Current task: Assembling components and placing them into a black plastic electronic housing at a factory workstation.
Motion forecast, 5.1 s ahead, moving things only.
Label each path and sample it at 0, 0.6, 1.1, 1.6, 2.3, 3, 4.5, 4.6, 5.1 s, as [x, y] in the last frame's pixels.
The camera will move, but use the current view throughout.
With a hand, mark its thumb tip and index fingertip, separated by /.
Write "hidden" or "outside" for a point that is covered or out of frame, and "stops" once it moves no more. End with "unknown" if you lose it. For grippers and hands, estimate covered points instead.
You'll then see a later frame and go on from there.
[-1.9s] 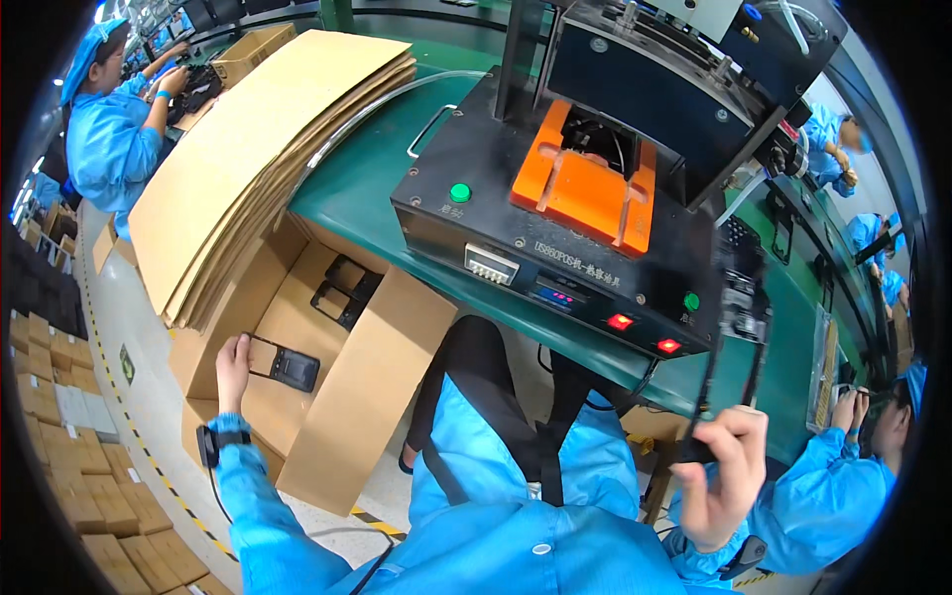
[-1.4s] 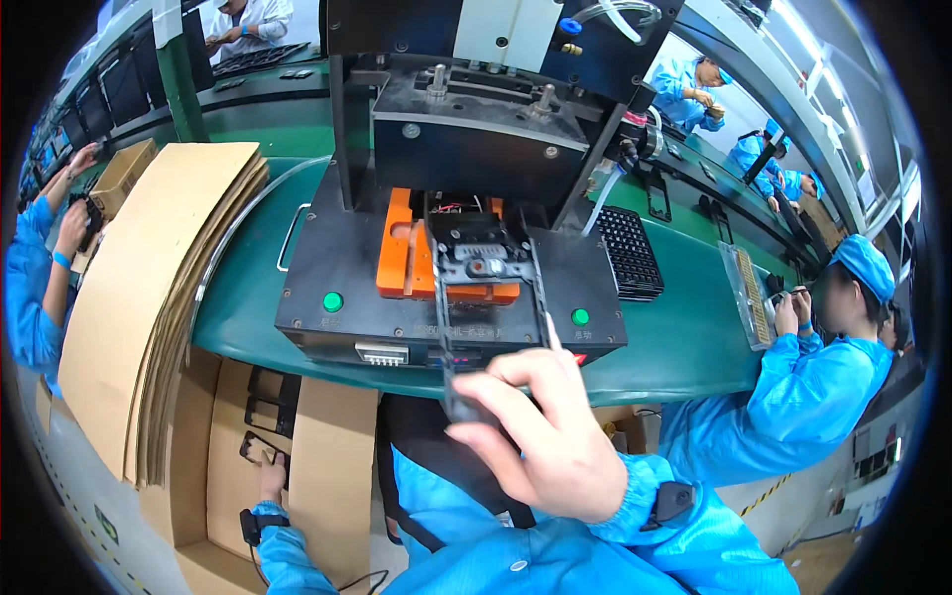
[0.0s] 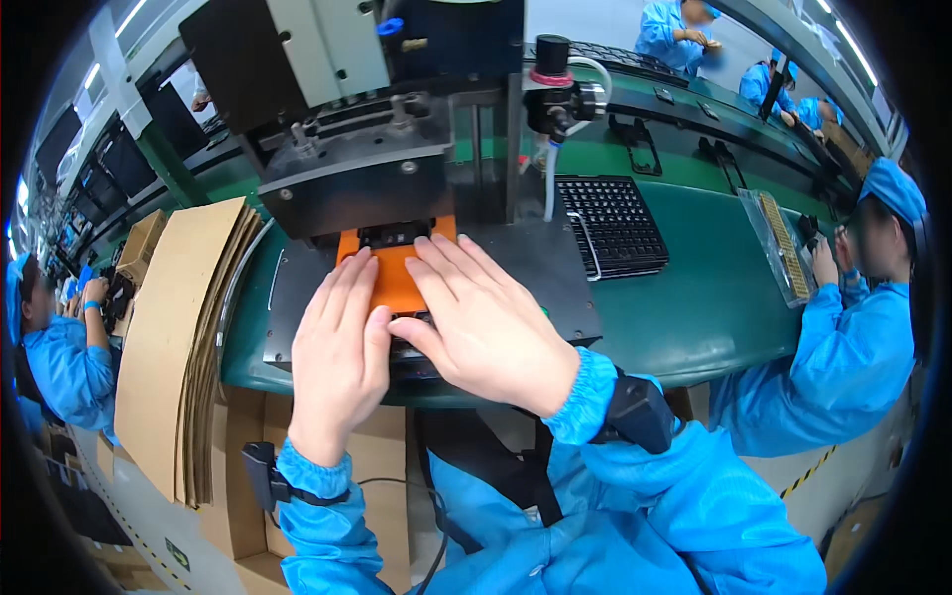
black plastic housing frame: [396, 260] [399, 284] stops
black plastic housing frame: [637, 146] [637, 146] [617, 140] [700, 234] [720, 264] stops
left hand: [377, 310]/[371, 262] [336, 363]/[308, 313] [330, 379]/[291, 338] [323, 370]/[290, 326] [325, 365]/[307, 320] [323, 365]/[305, 322] [300, 368]/[274, 324] [296, 369]/[272, 323] unknown
right hand: [402, 320]/[420, 256] [533, 356]/[534, 286] [598, 175]/[608, 167] [684, 292]/[693, 278] [567, 238]/[564, 232] [556, 233]/[559, 229] [702, 258]/[703, 254] stops

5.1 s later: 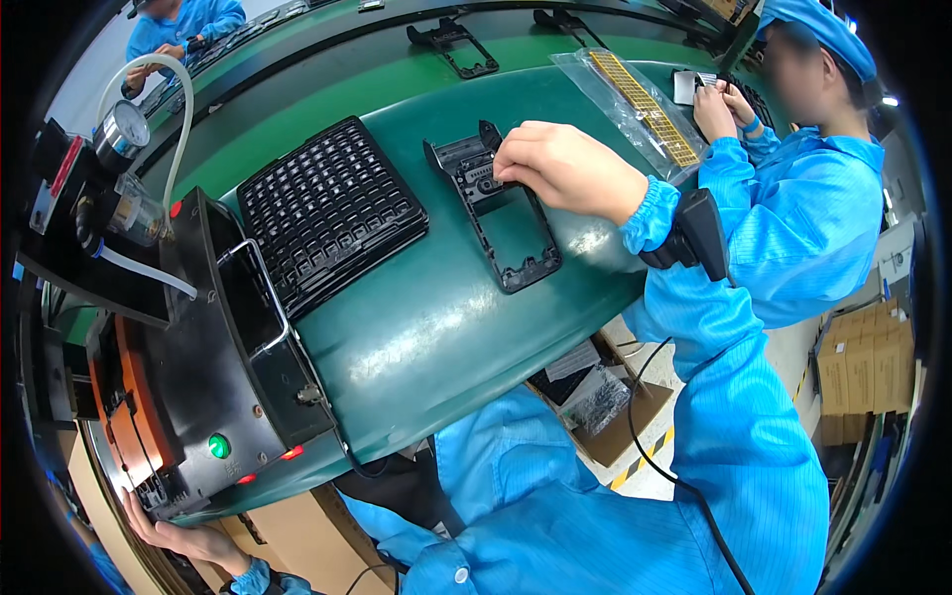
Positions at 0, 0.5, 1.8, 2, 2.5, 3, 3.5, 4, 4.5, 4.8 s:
black plastic housing frame: [131, 443] [131, 443] [177, 569] outside outside hidden [150, 533] [114, 471] stops
black plastic housing frame: [492, 207] [492, 207] [181, 537] [149, 522] [115, 453] [110, 435] [113, 448] [117, 454] [132, 454] [139, 467]
right hand: [507, 175]/[506, 168] [503, 174]/[503, 170] outside/[286, 587] [256, 569]/[208, 555] [151, 504]/[134, 479] [138, 480]/[129, 455] [158, 488]/[138, 462] [160, 493]/[140, 465] [191, 493]/[145, 426] [186, 509]/[147, 429]

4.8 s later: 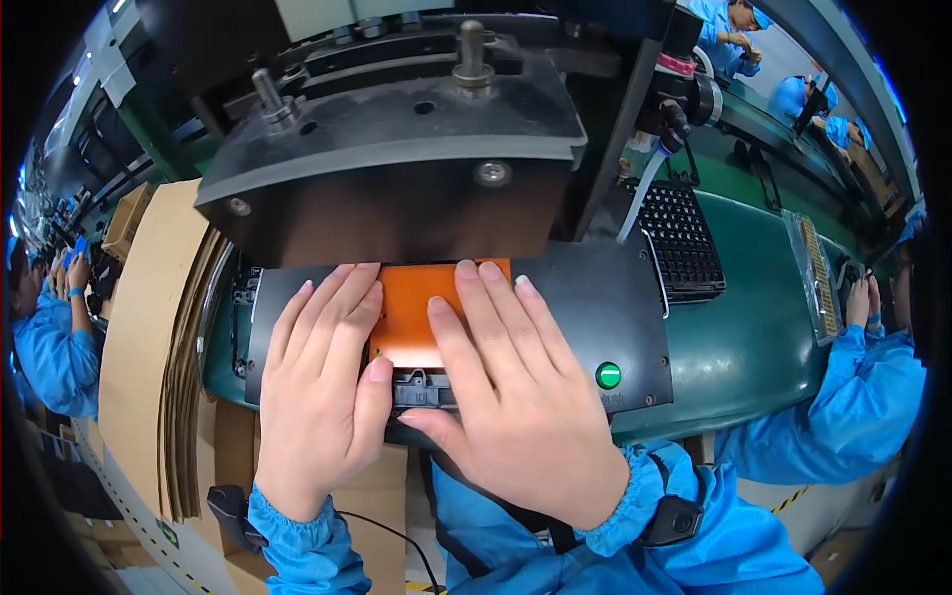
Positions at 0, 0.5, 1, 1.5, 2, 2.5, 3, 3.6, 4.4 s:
black plastic housing frame: [421, 342] [425, 316] stops
black plastic housing frame: [697, 159] [697, 159] [645, 133] [811, 188] [903, 346] [896, 351] [773, 288] [760, 278] [760, 278]
black plastic housing frame: [762, 176] [762, 176] [762, 176] [762, 176] [762, 176] [762, 176] [762, 176] [740, 146] [864, 332]
left hand: [374, 357]/[372, 293] [331, 412]/[289, 333] [312, 417]/[269, 339] [341, 429]/[297, 328] [274, 384]/[255, 319] unknown
right hand: [414, 417]/[454, 308] [572, 428]/[595, 344] [648, 151]/[662, 150] [792, 203]/[780, 206] [854, 426]/[840, 398] [865, 428]/[845, 398] [749, 286]/[731, 298] [723, 175]/[756, 157] [774, 424]/[866, 362]

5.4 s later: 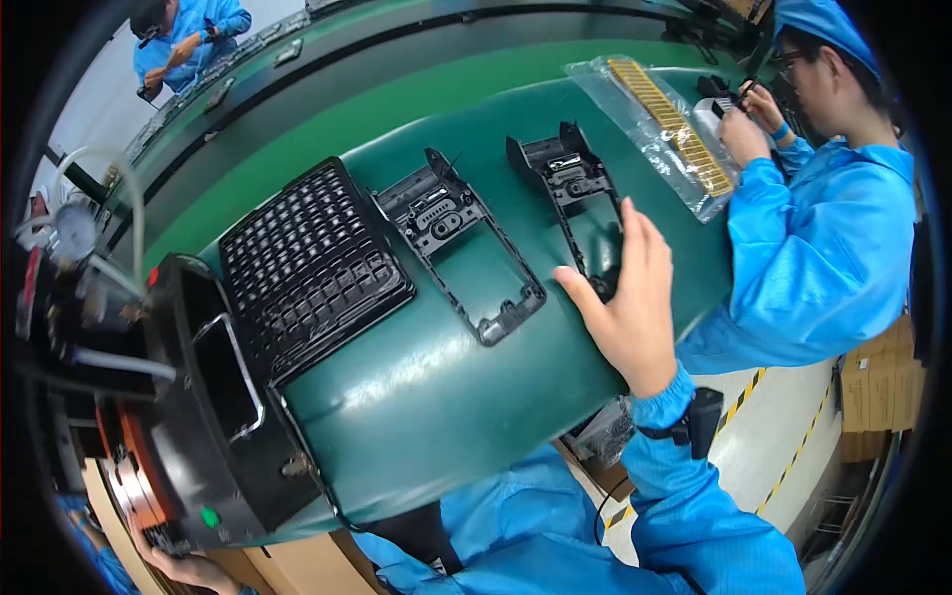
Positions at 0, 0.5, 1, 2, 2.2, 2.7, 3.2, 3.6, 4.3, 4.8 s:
black plastic housing frame: hidden hidden hidden [138, 482] [138, 482] [138, 482] [138, 482] [138, 482] [136, 519] outside
black plastic housing frame: [146, 498] hidden hidden [139, 488] [129, 495] outside [309, 585] [301, 536] [291, 555] [282, 574]
black plastic housing frame: [577, 205] [568, 195] [578, 200] [543, 213] stops
right hand: [562, 276]/[628, 204] [585, 304]/[631, 220] [584, 307]/[646, 222] [423, 351]/[405, 323] [368, 372]/[345, 349] [313, 270]/[312, 251] [343, 203]/[340, 198] [359, 193]/[353, 185] [422, 265]/[434, 258] [489, 252]/[491, 251]

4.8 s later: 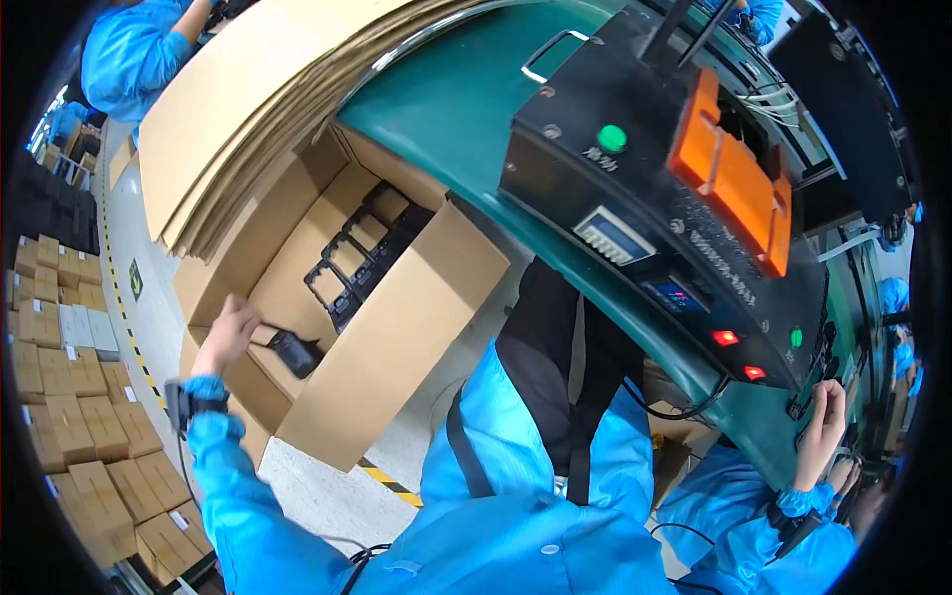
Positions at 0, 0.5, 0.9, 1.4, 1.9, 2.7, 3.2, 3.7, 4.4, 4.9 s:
black plastic housing frame: [286, 348] [309, 307] [334, 303] [334, 303] [334, 303] [334, 303] [334, 303] hidden hidden hidden
black plastic housing frame: [817, 364] [817, 364] [817, 364] [817, 364] [817, 364] [803, 389] [817, 447] [781, 203] [740, 187] [727, 187]
left hand: [255, 320]/[258, 318] [300, 318]/[291, 311] [313, 300]/[302, 291] [310, 296]/[302, 296] [318, 297]/[306, 282] [386, 308]/[386, 297] [658, 452]/[683, 428] [577, 390]/[616, 348] [696, 174]/[697, 131] [627, 199]/[618, 107]
right hand: [823, 393]/[820, 392] [808, 416]/[810, 414] [783, 426]/[787, 422] [809, 390]/[811, 388] [810, 386]/[811, 383] [756, 436]/[776, 417] [710, 556]/[759, 524] [689, 279]/[723, 239] [683, 271]/[733, 199] [729, 350]/[787, 286]

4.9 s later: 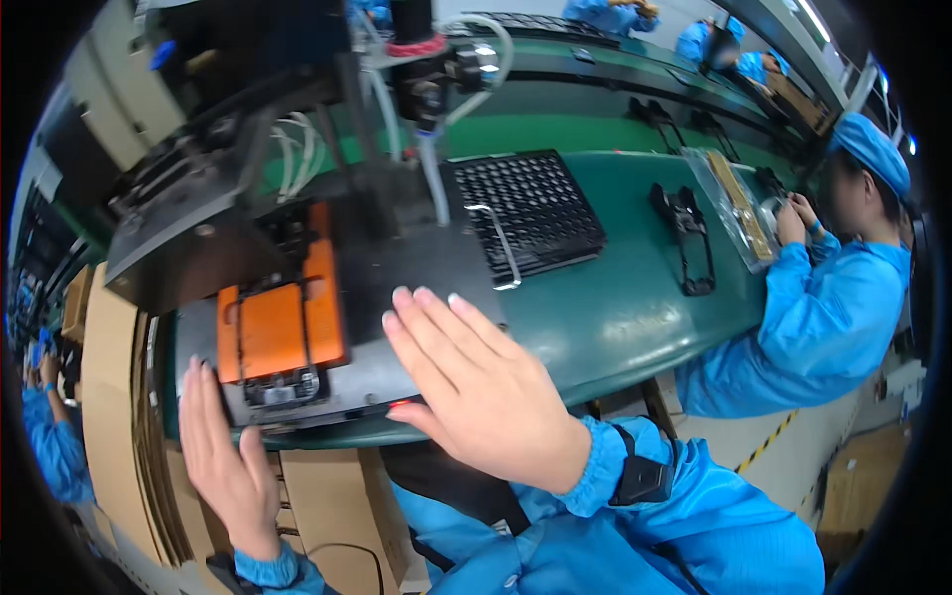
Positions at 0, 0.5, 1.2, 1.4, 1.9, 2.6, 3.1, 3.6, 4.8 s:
black plastic housing frame: [278, 330] [278, 330] [278, 330] [278, 330] [278, 330] [278, 330] [278, 330] [278, 330] [243, 562]
black plastic housing frame: [684, 238] [684, 238] [683, 245] [683, 247] [683, 252] [671, 274] [671, 274] [671, 274] [441, 384]
left hand: [242, 413]/[208, 359] [231, 420]/[199, 371] [220, 420]/[194, 372] [219, 419]/[191, 370] [211, 418]/[182, 371] [195, 415]/[168, 371] [187, 414]/[168, 370] [201, 409]/[174, 366] outside
right hand: [390, 419]/[393, 317] [583, 198]/[580, 195] [571, 202]/[569, 200] [587, 188]/[587, 184] [675, 301]/[677, 298] [695, 256]/[693, 250] [689, 259]/[687, 254] [689, 252]/[685, 247] [460, 558]/[468, 514]

